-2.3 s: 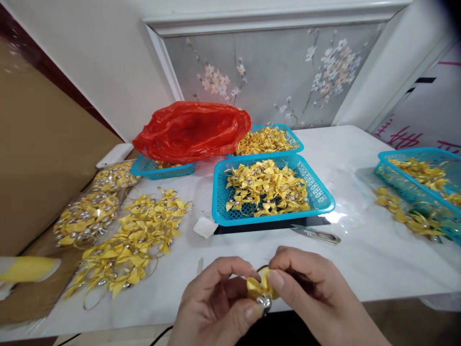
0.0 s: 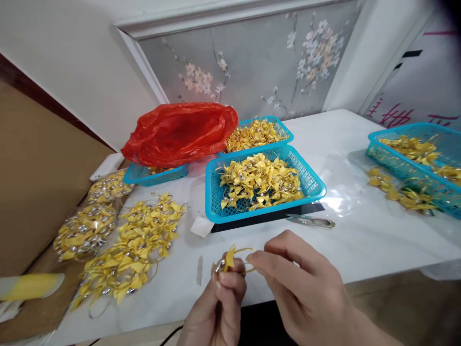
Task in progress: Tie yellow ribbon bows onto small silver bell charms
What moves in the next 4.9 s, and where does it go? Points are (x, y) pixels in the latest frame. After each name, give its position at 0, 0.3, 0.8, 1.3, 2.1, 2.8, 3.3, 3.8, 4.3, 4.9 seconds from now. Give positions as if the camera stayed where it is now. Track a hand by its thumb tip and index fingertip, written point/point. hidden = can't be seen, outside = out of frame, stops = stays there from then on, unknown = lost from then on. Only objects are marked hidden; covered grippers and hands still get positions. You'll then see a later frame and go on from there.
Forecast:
yellow ribbon bow with silver bell and gold loop: (228, 260) (225, 256) (228, 253) (235, 256) (255, 265) (257, 268) (259, 269) (259, 268) (259, 269) (259, 271)
left hand: (226, 276)/(228, 257) (234, 279)/(224, 256) (232, 279)/(215, 262) (227, 274)/(222, 257) (253, 271)/(248, 271) (253, 273)/(246, 268) (256, 272)/(249, 271) (256, 271)/(250, 271) (257, 274)/(251, 272) (256, 276)/(250, 270)
right hand: (271, 264)/(246, 262) (263, 253)/(244, 265) (259, 258)/(246, 263) (267, 251)/(248, 263) (272, 268)/(261, 285) (285, 268)/(263, 284) (281, 268)/(276, 291) (285, 271)/(280, 294) (281, 269)/(265, 287) (281, 270)/(266, 292)

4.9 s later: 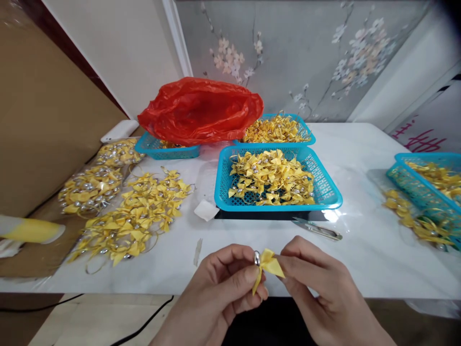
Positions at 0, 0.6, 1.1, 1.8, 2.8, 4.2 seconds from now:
right hand: (286, 267)/(269, 285) (287, 265)/(268, 282) (281, 266)/(268, 281) (282, 270)/(264, 280) (284, 268)/(261, 267) (278, 263)/(271, 250)

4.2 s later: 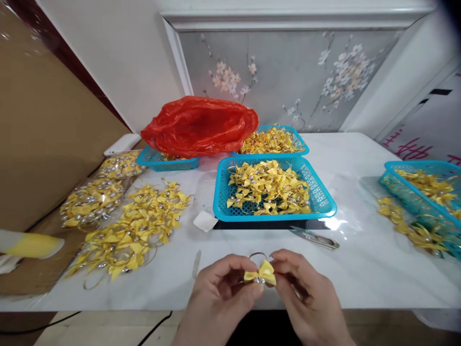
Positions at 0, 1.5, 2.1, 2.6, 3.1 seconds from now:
yellow ribbon bow with silver bell and gold loop: (261, 274) (220, 244) (194, 234) (238, 277) (242, 269)
left hand: (265, 283)/(258, 272) (222, 250)/(222, 242) (197, 241)/(193, 234) (243, 287)/(228, 263) (247, 278)/(237, 267)

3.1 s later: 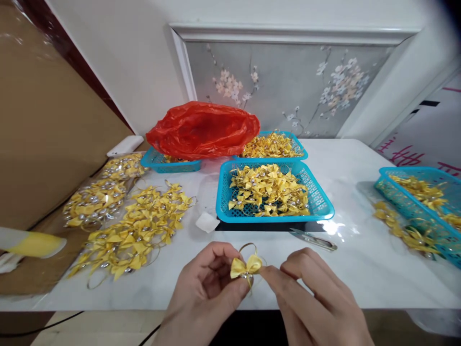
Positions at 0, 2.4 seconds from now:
yellow ribbon bow with silver bell and gold loop: (246, 266) (261, 279)
left hand: (252, 274)/(242, 264) (242, 281)/(266, 279)
right hand: (280, 280)/(262, 275) (284, 272)/(272, 266)

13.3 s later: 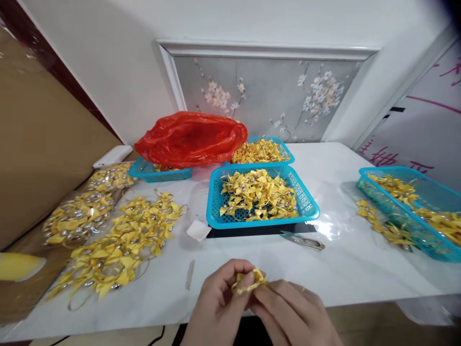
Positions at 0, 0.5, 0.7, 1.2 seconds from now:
yellow ribbon bow with silver bell and gold loop: (250, 281) (246, 277) (247, 281) (241, 282)
left hand: (260, 275)/(262, 280) (242, 263)/(230, 250) (244, 267)/(233, 264) (230, 257)/(215, 234)
right hand: (264, 302)/(254, 298) (284, 273)/(277, 285) (283, 268)/(277, 282) (281, 278)/(285, 305)

